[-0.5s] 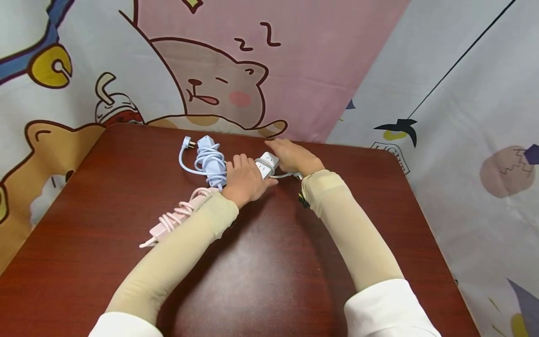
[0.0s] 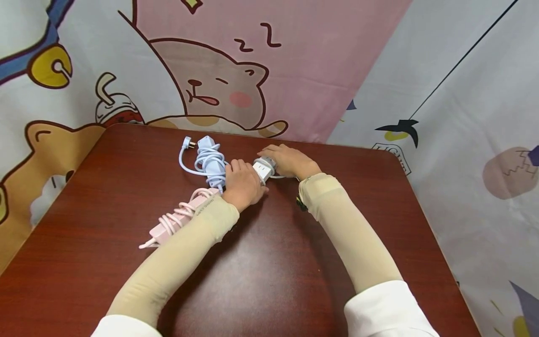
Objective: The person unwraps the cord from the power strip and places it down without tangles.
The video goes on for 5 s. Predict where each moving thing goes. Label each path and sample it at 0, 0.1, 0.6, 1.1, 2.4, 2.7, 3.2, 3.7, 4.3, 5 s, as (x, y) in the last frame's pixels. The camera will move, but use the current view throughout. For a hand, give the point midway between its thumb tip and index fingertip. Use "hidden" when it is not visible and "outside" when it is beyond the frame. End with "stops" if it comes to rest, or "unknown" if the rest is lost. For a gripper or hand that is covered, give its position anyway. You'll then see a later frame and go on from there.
white power strip with cord: (260, 172) (261, 172) (261, 170) (267, 162) (279, 141) (278, 140) (275, 141) (275, 144) (276, 143) (262, 131)
left hand: (262, 180) (259, 180) (257, 175) (256, 166) (267, 136) (266, 136) (262, 138) (265, 141) (263, 140) (247, 129)
right hand: (273, 161) (273, 163) (276, 167) (282, 163) (297, 143) (296, 143) (293, 142) (293, 145) (295, 145) (287, 159)

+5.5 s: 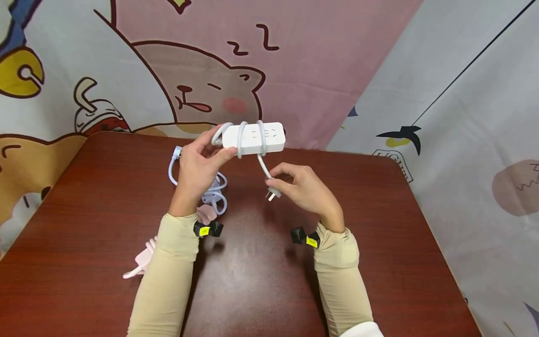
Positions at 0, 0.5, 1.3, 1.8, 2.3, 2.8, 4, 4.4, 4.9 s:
white power strip with cord: (253, 139) (253, 137) (264, 153) (269, 166) (271, 172) (270, 174) (262, 161) (257, 153) (252, 146)
left hand: (237, 137) (235, 136) (248, 145) (254, 155) (257, 159) (259, 161) (250, 148) (243, 142) (236, 137)
right hand: (273, 183) (278, 180) (298, 167) (303, 161) (306, 159) (310, 155) (312, 156) (309, 161) (304, 176)

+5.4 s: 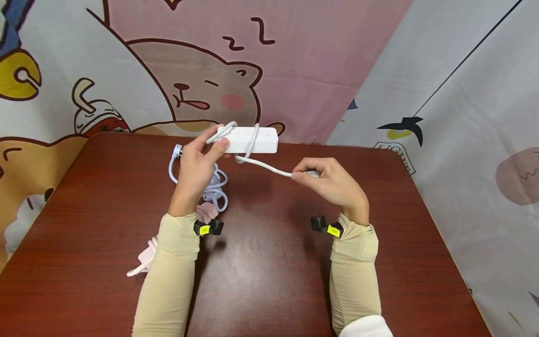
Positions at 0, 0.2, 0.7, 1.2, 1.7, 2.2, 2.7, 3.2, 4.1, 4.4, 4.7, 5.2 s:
white power strip with cord: (248, 139) (248, 139) (249, 140) (254, 145) (259, 153) (262, 161) (264, 164) (264, 168) (257, 160) (255, 157) (252, 154) (251, 150)
left hand: (230, 132) (229, 131) (230, 132) (235, 136) (241, 142) (245, 146) (250, 150) (251, 154) (244, 147) (242, 145) (239, 143) (235, 139)
right hand: (300, 178) (299, 178) (300, 176) (305, 168) (311, 160) (323, 149) (333, 142) (339, 138) (343, 138) (347, 139) (348, 144) (333, 148)

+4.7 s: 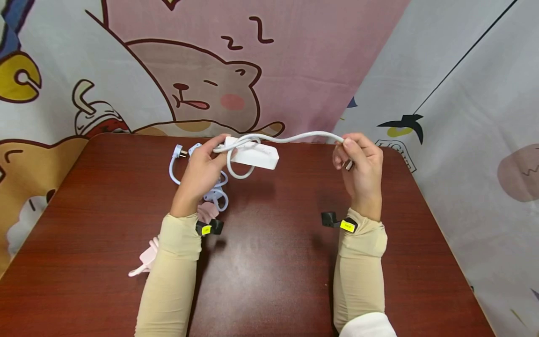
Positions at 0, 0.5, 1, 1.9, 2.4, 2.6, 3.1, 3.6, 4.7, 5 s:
white power strip with cord: (252, 154) (250, 149) (246, 143) (253, 145) (255, 146) (255, 147) (257, 150) (264, 159) (268, 178) (266, 180)
left hand: (239, 143) (234, 139) (232, 134) (238, 135) (241, 137) (242, 138) (244, 140) (252, 146) (258, 162) (258, 161)
right hand: (347, 142) (333, 147) (317, 154) (304, 146) (293, 151) (291, 152) (291, 153) (300, 150) (304, 149) (305, 149)

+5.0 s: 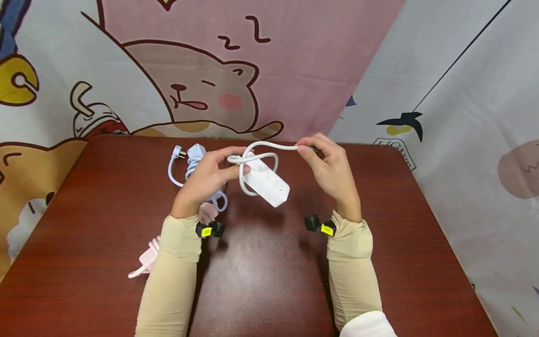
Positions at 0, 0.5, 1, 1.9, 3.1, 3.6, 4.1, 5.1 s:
white power strip with cord: (264, 180) (261, 187) (265, 185) (271, 183) (266, 151) (265, 150) (260, 147) (247, 138)
left hand: (256, 161) (259, 162) (260, 164) (258, 165) (257, 151) (255, 147) (247, 141) (231, 135)
right hand: (303, 148) (293, 155) (291, 157) (281, 159) (253, 171) (259, 170) (265, 184) (294, 197)

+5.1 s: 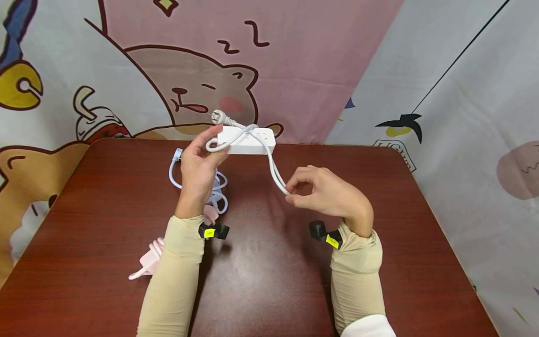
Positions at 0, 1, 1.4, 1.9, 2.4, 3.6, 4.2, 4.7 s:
white power strip with cord: (246, 140) (259, 151) (263, 154) (264, 155) (263, 155) (251, 146) (246, 140) (244, 140)
left hand: (231, 137) (248, 144) (253, 147) (254, 148) (252, 147) (236, 138) (230, 134) (229, 134)
right hand: (293, 198) (283, 148) (279, 151) (282, 150) (283, 150) (293, 160) (287, 175) (286, 177)

